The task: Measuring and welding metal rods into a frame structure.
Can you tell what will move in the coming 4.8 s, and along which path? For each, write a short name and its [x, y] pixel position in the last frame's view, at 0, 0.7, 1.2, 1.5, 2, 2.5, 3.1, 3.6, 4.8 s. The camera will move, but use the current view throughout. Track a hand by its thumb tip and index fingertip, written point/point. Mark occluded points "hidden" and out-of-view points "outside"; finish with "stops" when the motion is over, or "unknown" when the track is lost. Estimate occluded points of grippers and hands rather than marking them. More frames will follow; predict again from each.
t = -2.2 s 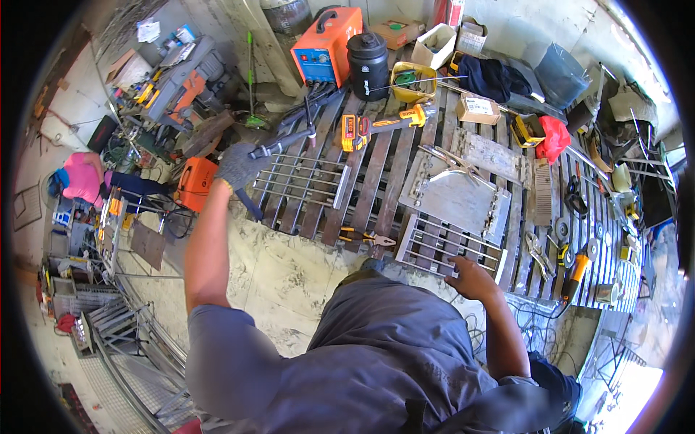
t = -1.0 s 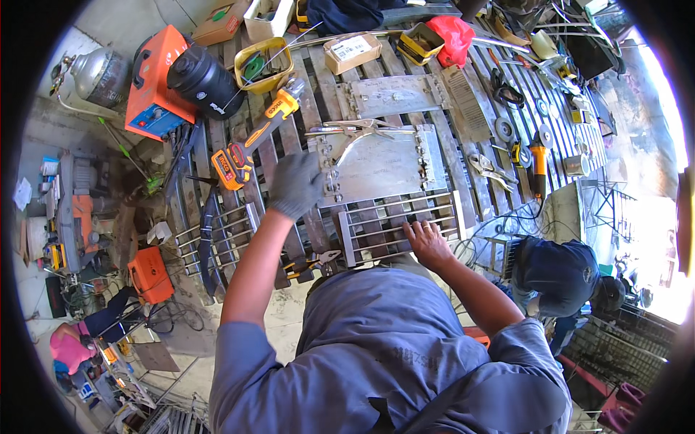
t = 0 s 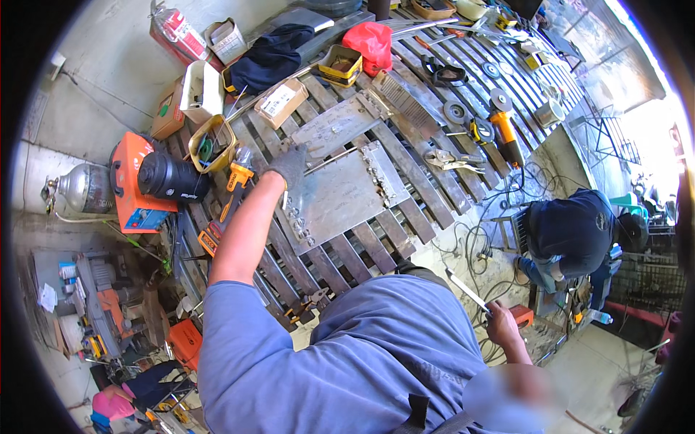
steel rod frame: [471, 293] [492, 294] [483, 223] [460, 199] [402, 178] [333, 166] [313, 200] [382, 187] [483, 174]
large metal jig plate: [343, 195] [343, 195] [339, 195] [342, 210] [356, 226] [355, 232] [355, 232] [355, 232] [331, 208]
bunch of curved metal strips: [293, 163] [320, 125] stops
left hand: [298, 163]/[300, 146] [343, 198]/[336, 184] [293, 215]/[285, 216] [304, 233]/[298, 234] [307, 238]/[300, 240] [314, 285]/[303, 280] [265, 209]/[274, 182] [363, 160]/[354, 150] [304, 237]/[299, 231]
right hand: [489, 316]/[486, 310] [506, 307]/[510, 308] [507, 223]/[509, 225] [482, 192]/[485, 190] [413, 161]/[420, 160] [349, 140]/[355, 142] [298, 172]/[302, 171] [406, 180]/[397, 187] [505, 140]/[503, 131]

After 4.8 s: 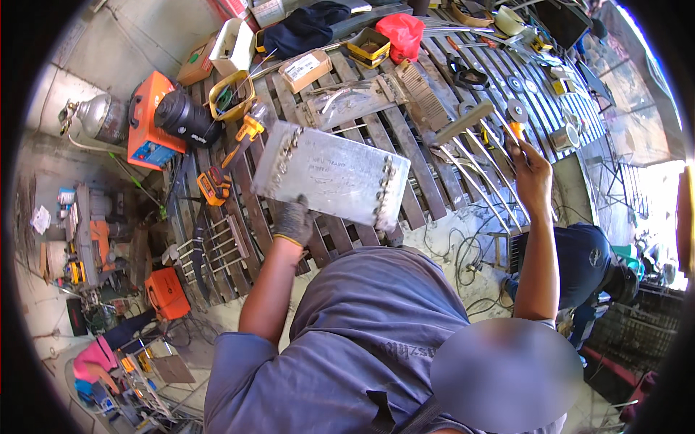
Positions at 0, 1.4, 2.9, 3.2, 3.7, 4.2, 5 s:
steel rod frame: [485, 174] [353, 185] stops
large metal jig plate: [331, 175] [354, 192] stops
left hand: [299, 199]/[296, 192] [311, 219]/[305, 217] [306, 215]/[297, 200] [309, 218]/[300, 200] [313, 225]/[297, 197] [352, 229]/[335, 180] [350, 222]/[343, 189]
right hand: [512, 145]/[512, 137] [338, 180]/[336, 173] [366, 203]/[353, 186] [372, 213]/[357, 186] [371, 222]/[358, 185] [363, 228]/[358, 194] [367, 226]/[362, 195]

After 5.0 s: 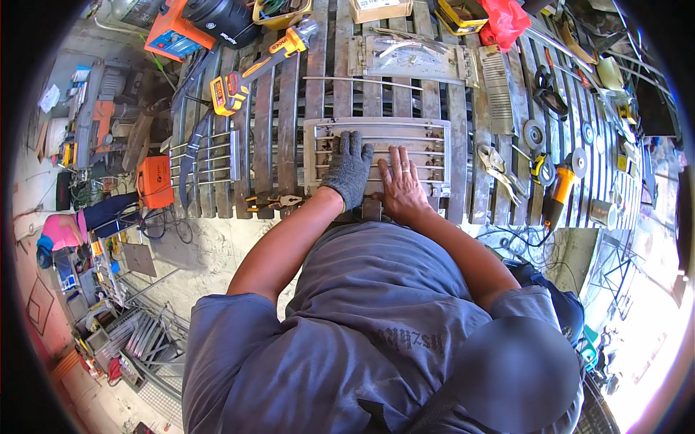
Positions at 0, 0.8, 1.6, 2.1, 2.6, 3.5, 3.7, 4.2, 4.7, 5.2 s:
left hand: [359, 181]/[365, 144] [381, 173]/[384, 144] [378, 174]/[380, 145] [319, 184]/[317, 172] [368, 180]/[362, 114] [377, 188]/[380, 135] [373, 183]/[379, 136] [378, 160]/[382, 140] [379, 177]/[384, 148] [384, 186]/[386, 151]
right hand: [374, 194]/[383, 160] [388, 198]/[393, 157] [389, 197]/[390, 160] [440, 217]/[435, 205] [414, 225]/[413, 214] [395, 199]/[396, 181] [394, 195]/[395, 177] [396, 209]/[399, 188] unknown

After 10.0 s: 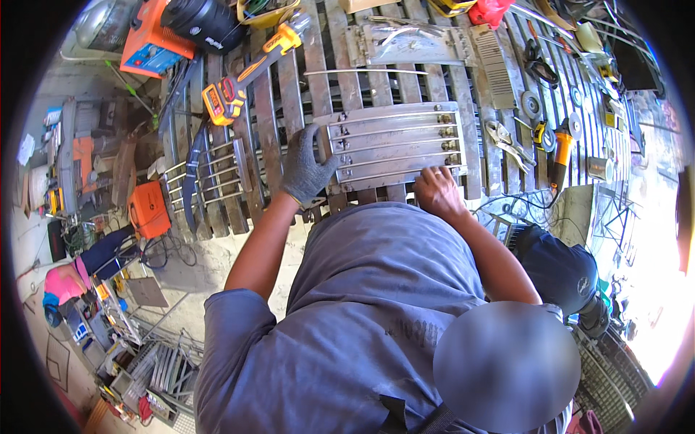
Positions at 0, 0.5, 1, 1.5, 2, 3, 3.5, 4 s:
left hand: [340, 159]/[320, 125] [345, 190]/[324, 120] [342, 189]/[326, 122] [334, 182]/[328, 126] [334, 177]/[329, 127] [315, 140]/[309, 105] [391, 184]/[391, 131] [400, 180]/[394, 140]
right hand: [418, 190]/[416, 175] [394, 176]/[377, 129] [398, 172]/[378, 130] [394, 180]/[378, 132] [396, 179]/[381, 132] [386, 152]/[392, 115] [398, 188]/[403, 142] [400, 193]/[404, 149]

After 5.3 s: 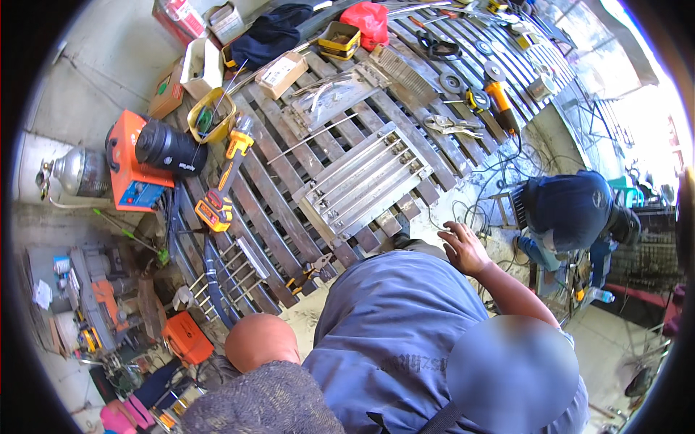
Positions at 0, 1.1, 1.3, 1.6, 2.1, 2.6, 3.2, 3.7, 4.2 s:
left hand: outside [388, 174]/[355, 152] [390, 174]/[356, 153] [398, 178]/[360, 152] [400, 198]/[367, 165] [397, 195]/[363, 166] [397, 233]/[382, 216] [307, 230]/[290, 213] [316, 228]/[301, 206]
right hand: [449, 248]/[440, 234] [446, 169]/[435, 157] [451, 168]/[438, 158] [452, 166]/[438, 158] [449, 165]/[436, 157] [449, 162]/[436, 155] [451, 158]/[438, 152] [447, 152]/[439, 141] [449, 148]/[444, 137]

